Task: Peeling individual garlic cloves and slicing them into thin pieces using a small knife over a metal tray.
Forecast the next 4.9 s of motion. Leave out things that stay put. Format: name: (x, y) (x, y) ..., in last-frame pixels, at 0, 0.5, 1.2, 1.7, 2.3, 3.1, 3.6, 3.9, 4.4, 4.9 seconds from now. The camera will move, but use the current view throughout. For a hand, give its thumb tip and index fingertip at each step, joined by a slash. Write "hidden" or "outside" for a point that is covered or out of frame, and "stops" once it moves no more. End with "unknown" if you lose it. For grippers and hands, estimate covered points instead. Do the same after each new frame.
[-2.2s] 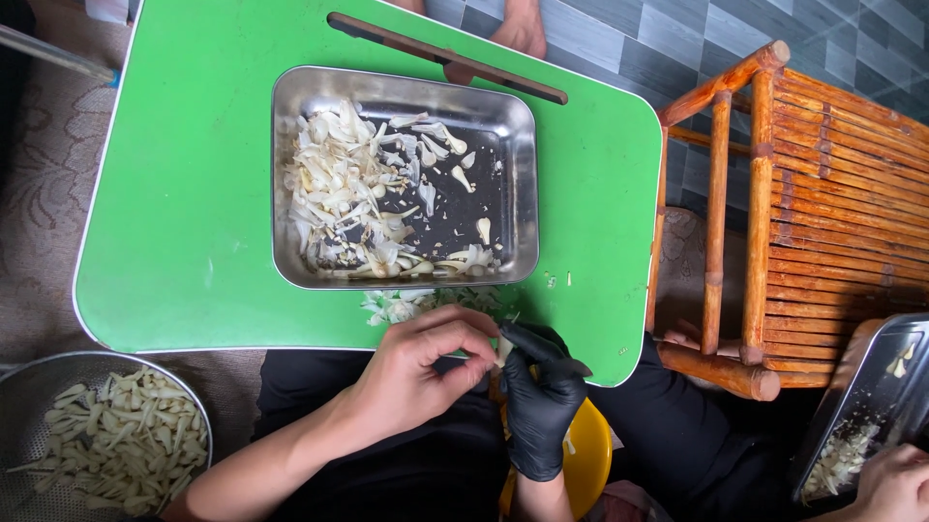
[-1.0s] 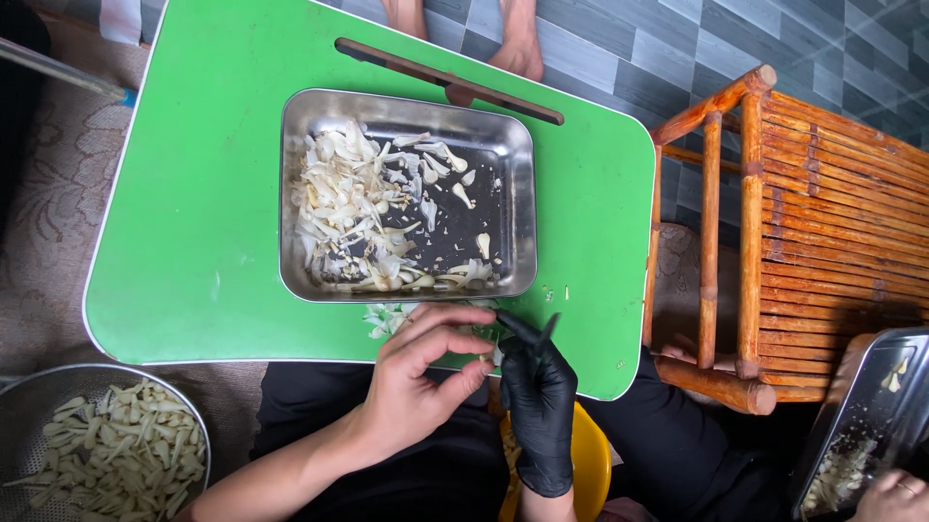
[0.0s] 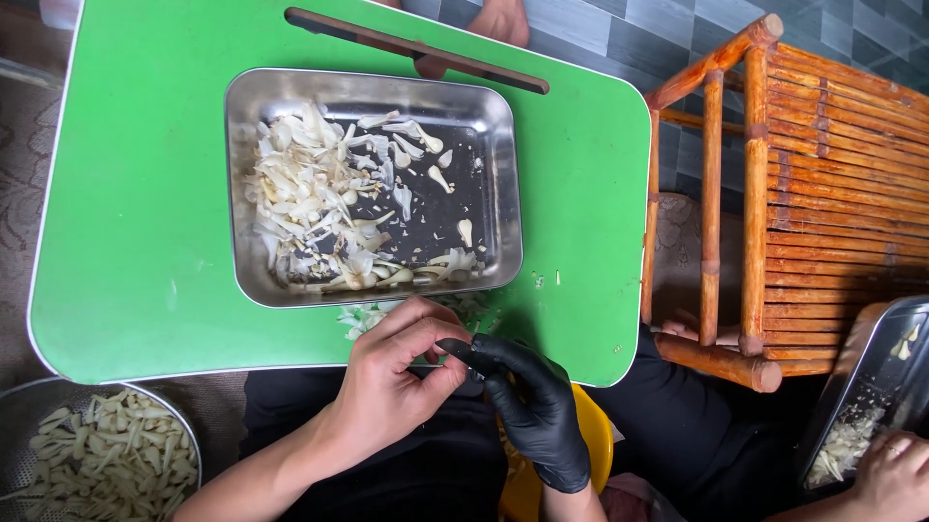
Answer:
small knife with yellow handle: (472, 358) (520, 356) (555, 364) (548, 355) (441, 366) (441, 362) (490, 326) (492, 342) (483, 340) (452, 375)
small garlic clove: (443, 352) (425, 367) hidden hidden hidden hidden hidden hidden hidden hidden
plump garlic clove: (464, 231) (464, 231) (464, 231) (449, 277) (426, 348) (412, 349) (430, 344) (429, 347) (418, 346) (438, 351)
left hand: (458, 364)/(467, 346) (443, 378)/(446, 368) (338, 421)/(342, 420) (455, 230)/(476, 215) (431, 362)/(428, 350) (419, 358)/(413, 356) (427, 354)/(437, 337) (426, 354)/(436, 341) (408, 349)/(411, 337) (427, 366)/(422, 357)
right hand: (483, 383)/(481, 343) (527, 366)/(527, 320) (555, 338)/(563, 288) (549, 337)/(554, 291) (450, 393)/(450, 339) (442, 383)/(440, 349) (482, 357)/(506, 306) (492, 360)/(501, 304) (482, 364)/(491, 309) (445, 361)/(453, 339)

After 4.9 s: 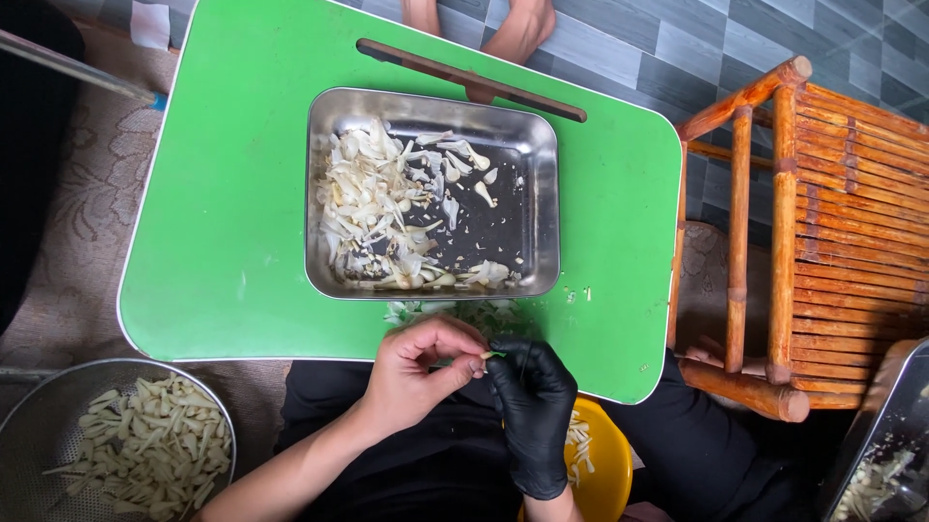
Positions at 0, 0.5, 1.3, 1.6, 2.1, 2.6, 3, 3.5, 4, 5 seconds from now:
small knife with yellow handle: (496, 380) (503, 377) (524, 364) (530, 360) (532, 360) (538, 347) (527, 370) (529, 359) (535, 348) (539, 343)
left hand: (479, 367)/(476, 358) (481, 363)/(482, 362) (523, 417)/(523, 419) (503, 368)/(504, 358) (493, 357)/(498, 359) (492, 359)/(492, 353) (485, 364)/(487, 359) (482, 357)/(483, 354) (484, 356)/(484, 355) (503, 360)/(496, 363)
right hand: (490, 367)/(500, 346) (499, 371)/(501, 352) (505, 371)/(499, 352) (507, 365)/(508, 355) (500, 359)/(503, 356) (500, 354)/(504, 351) (498, 364)/(502, 356) (488, 360)/(496, 349) (501, 356)/(498, 352) (516, 356)/(506, 358)

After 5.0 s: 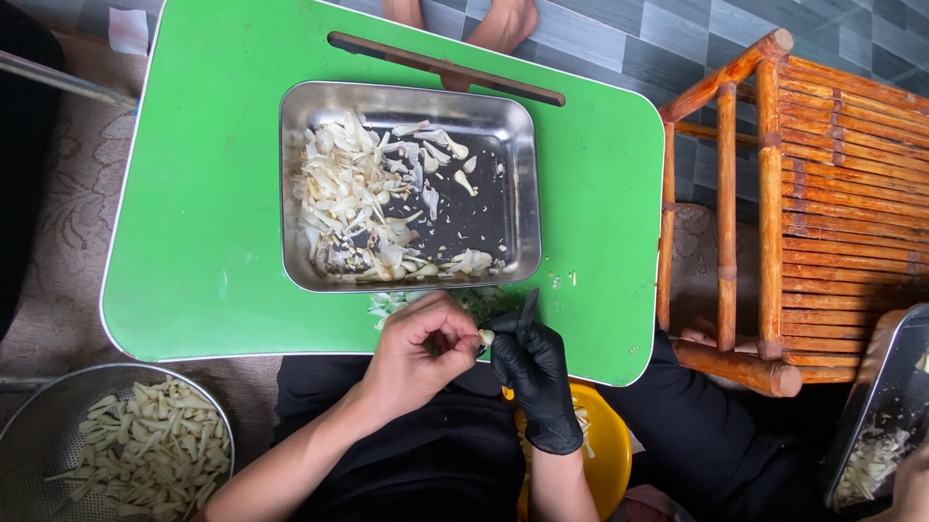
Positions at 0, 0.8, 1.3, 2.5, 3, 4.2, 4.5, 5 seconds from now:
small knife with yellow handle: (523, 322) (540, 332) (556, 317) (558, 321) (554, 327) stops
plump garlic clove: (485, 338) (499, 335) (515, 315) (511, 324) (501, 331) stops
left hand: (484, 338)/(477, 341) (489, 335)/(482, 348) (479, 324)/(477, 343) (504, 324)/(500, 330) (479, 338)/(483, 342) (483, 322)/(483, 332) (487, 328)/(482, 327) (489, 325)/(485, 336)
right hand: (500, 336)/(490, 338) (501, 337)/(497, 332) (521, 322)/(513, 313) (515, 325)/(515, 323) (501, 332)/(502, 326) (502, 330)/(510, 327) stops

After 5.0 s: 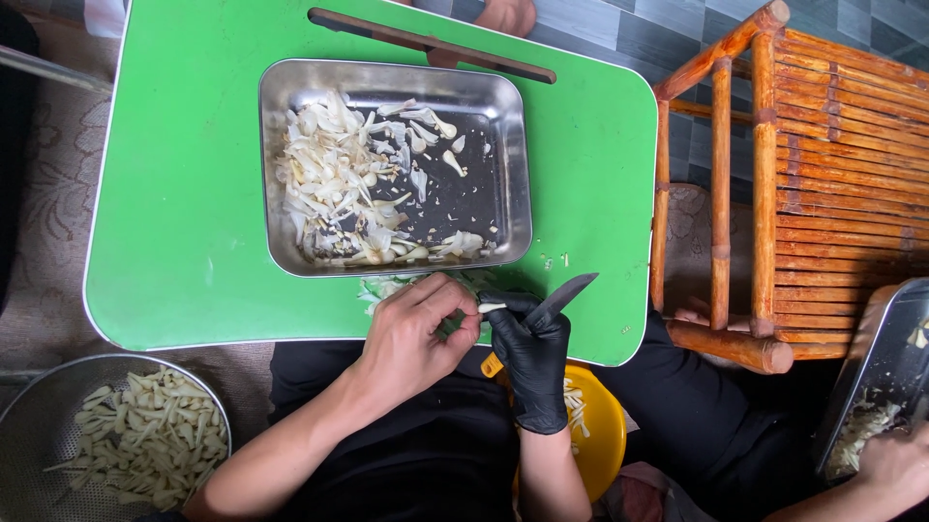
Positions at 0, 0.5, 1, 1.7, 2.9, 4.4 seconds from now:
small knife with yellow handle: (544, 312) (543, 309) (546, 308) (541, 308) (501, 315) (482, 303)
plump garlic clove: (489, 307) (492, 306) (496, 307) (490, 326) (479, 293) (477, 292)
left hand: (476, 308)/(472, 319) (476, 308)/(476, 318) (482, 316)/(478, 308) (470, 315)/(463, 339) (481, 289)/(483, 292) (472, 285)/(472, 302)
right hand: (491, 307)/(496, 304) (492, 306)/(494, 302) (502, 311)/(500, 307) (500, 320)/(495, 319) (507, 319)/(505, 269) (491, 323)/(490, 282)

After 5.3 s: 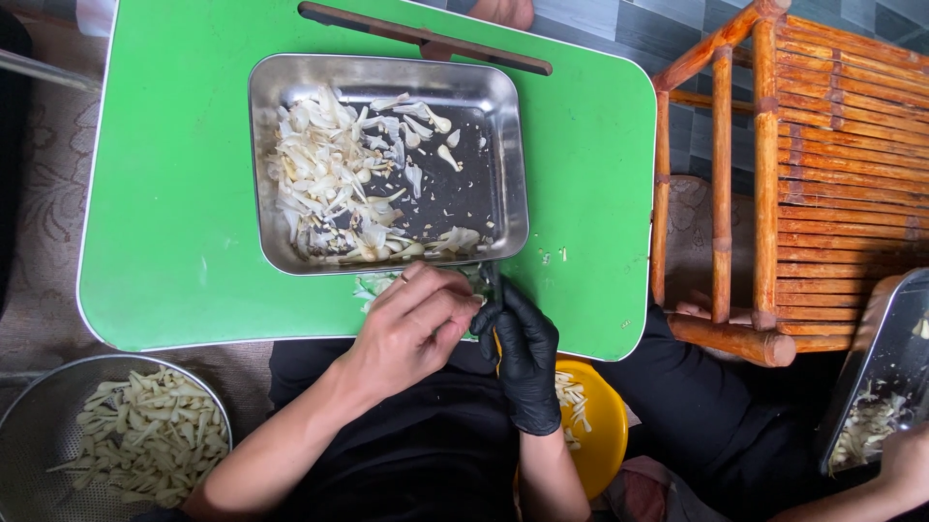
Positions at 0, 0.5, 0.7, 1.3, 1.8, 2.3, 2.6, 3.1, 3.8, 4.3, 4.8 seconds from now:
small knife with yellow handle: (496, 302) (488, 307) (492, 311) (477, 304) (477, 300) (477, 300) (512, 310) stops
left hand: (475, 294)/(474, 317) (475, 294)/(478, 285) (474, 294)/(478, 288) (467, 292)/(462, 281) (467, 289)/(464, 278) (465, 291)/(465, 279) (363, 395)/(369, 374) (268, 338)/(265, 328) (359, 189)/(368, 187) (408, 205)/(438, 203) (406, 198)/(427, 186)
right hand: (504, 314)/(499, 279) (495, 330)/(489, 284) (504, 328)/(498, 293) (484, 330)/(483, 288) (486, 328)/(483, 288) (486, 327)/(483, 290) (519, 312)/(505, 271) (512, 316)/(496, 272) (515, 318)/(493, 277) (515, 319)/(496, 282) (516, 315)/(506, 283)

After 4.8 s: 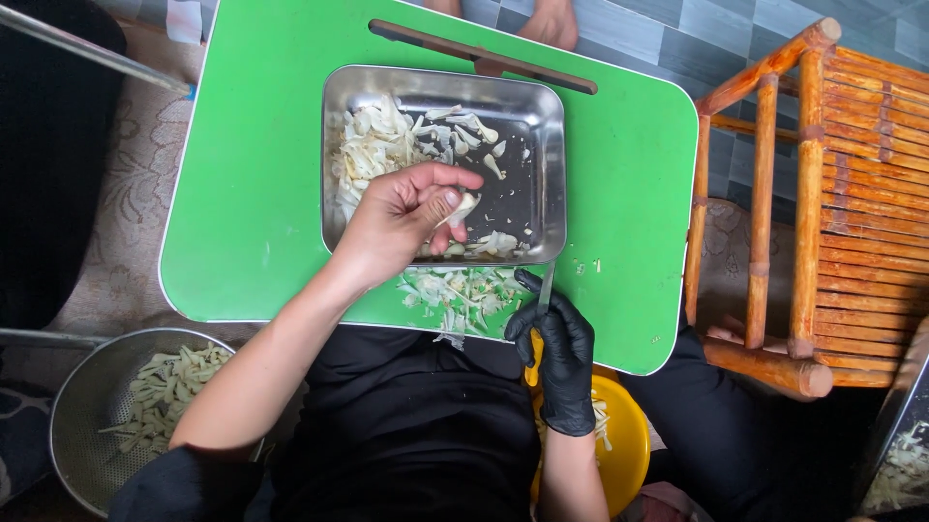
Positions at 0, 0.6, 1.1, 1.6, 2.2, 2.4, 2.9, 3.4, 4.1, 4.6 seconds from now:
small knife with yellow handle: (541, 312) (542, 316) (545, 312) (549, 317) (506, 307) (502, 303) (507, 298) (499, 310) stops
slender garlic clove: (462, 206) (456, 193) (463, 193) (492, 306) (489, 290) (487, 287) (485, 296) (483, 289) (485, 294) (480, 298)
left hand: (455, 194)/(475, 185) (458, 203)/(467, 184) (453, 198)/(479, 169) (513, 309)/(518, 303) (499, 299)/(496, 281) (501, 294)/(496, 279) (507, 292)/(497, 291) (496, 305)/(498, 280) (499, 297)/(501, 286) (507, 301)/(502, 301)
right hand: (550, 314)/(542, 282) (546, 316)/(528, 284) (552, 314)/(531, 282) (556, 322)/(546, 282) (510, 328)/(510, 285) (508, 323)/(504, 286) (514, 316)/(511, 285) (508, 329)/(502, 286) (507, 328)/(509, 291) (507, 327)/(512, 299)

